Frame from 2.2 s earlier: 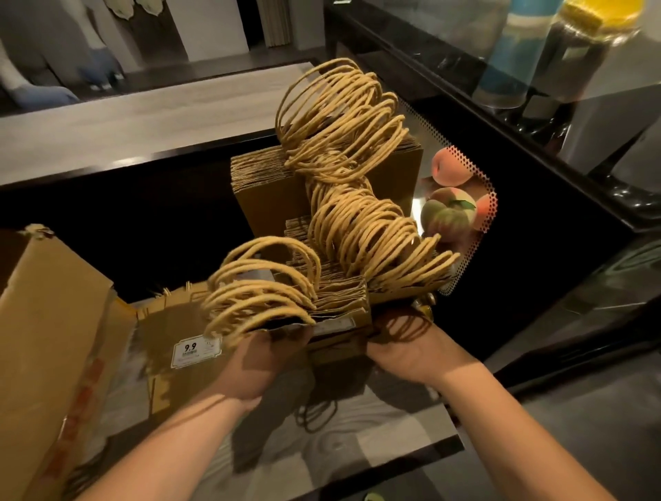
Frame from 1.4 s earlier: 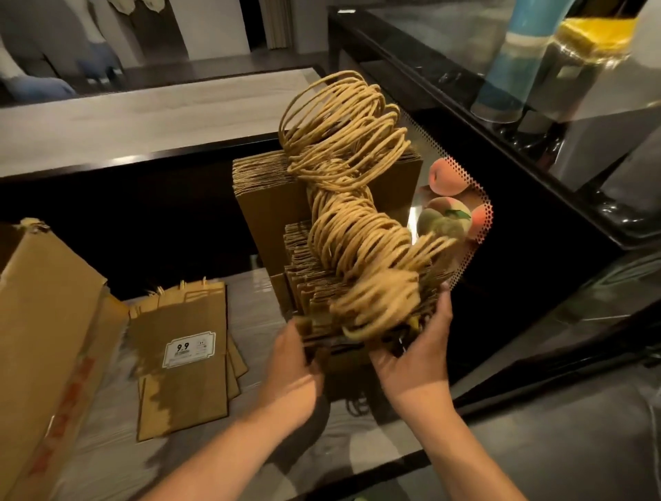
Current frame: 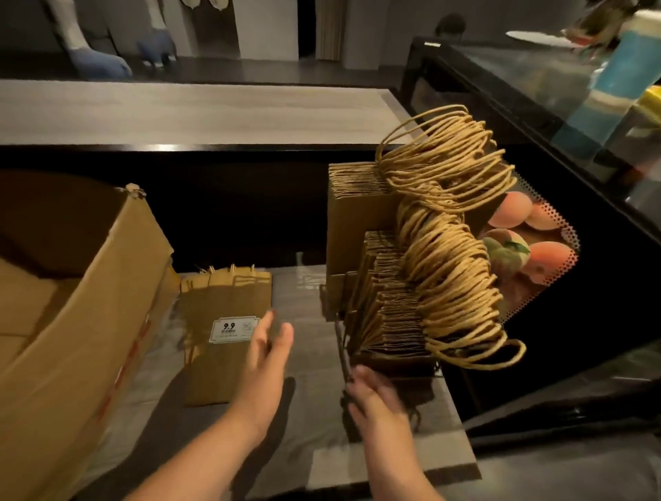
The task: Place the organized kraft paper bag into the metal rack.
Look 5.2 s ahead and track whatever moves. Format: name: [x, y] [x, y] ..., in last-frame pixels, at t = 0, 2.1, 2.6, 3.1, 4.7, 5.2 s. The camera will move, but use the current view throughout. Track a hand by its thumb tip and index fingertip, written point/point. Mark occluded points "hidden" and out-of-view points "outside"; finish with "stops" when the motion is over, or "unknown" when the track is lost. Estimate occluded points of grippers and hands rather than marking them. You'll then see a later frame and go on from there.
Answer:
bundle of small kraft paper bags: [225, 333] [288, 340] [312, 316] [341, 286] hidden [418, 353]
thick stack of small kraft paper bags: [403, 289] [403, 289] [403, 289] [429, 269] [418, 282] [418, 282]
left hand: [283, 319]/[271, 299] [276, 378]/[268, 355] unknown
right hand: [349, 383]/[346, 367] [309, 386]/[309, 348] [386, 399]/[377, 384] [408, 362]/[417, 345] unknown

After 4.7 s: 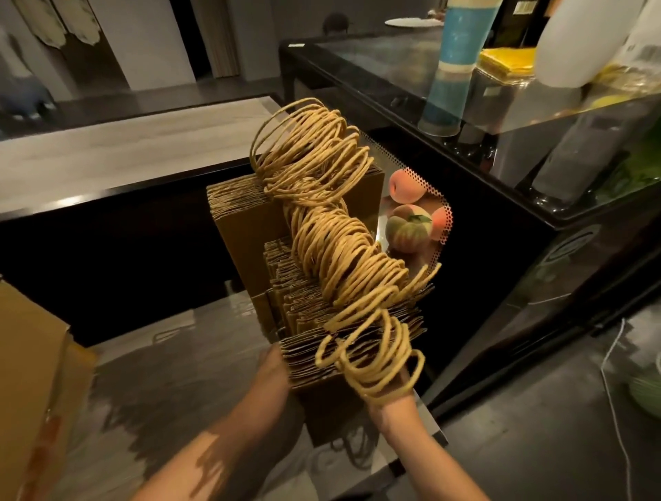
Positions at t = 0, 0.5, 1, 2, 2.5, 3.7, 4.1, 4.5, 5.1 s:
bundle of small kraft paper bags: hidden [357, 349] [360, 350] [365, 343] [356, 345] [364, 368] [372, 365] [370, 376] [361, 357]
thick stack of small kraft paper bags: [330, 284] [330, 284] [330, 284] [335, 286] [333, 281] [338, 294] [339, 289] [340, 295] [338, 297]

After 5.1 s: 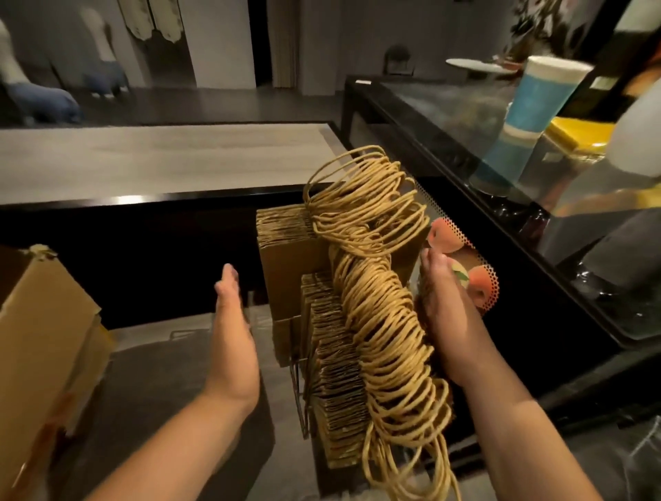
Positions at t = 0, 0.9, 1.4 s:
left hand: [222, 286]/[227, 257] [281, 230]/[275, 216] [276, 239]/[284, 233]
right hand: [442, 242]/[417, 229] [383, 214]/[414, 201] [395, 218]/[386, 214]

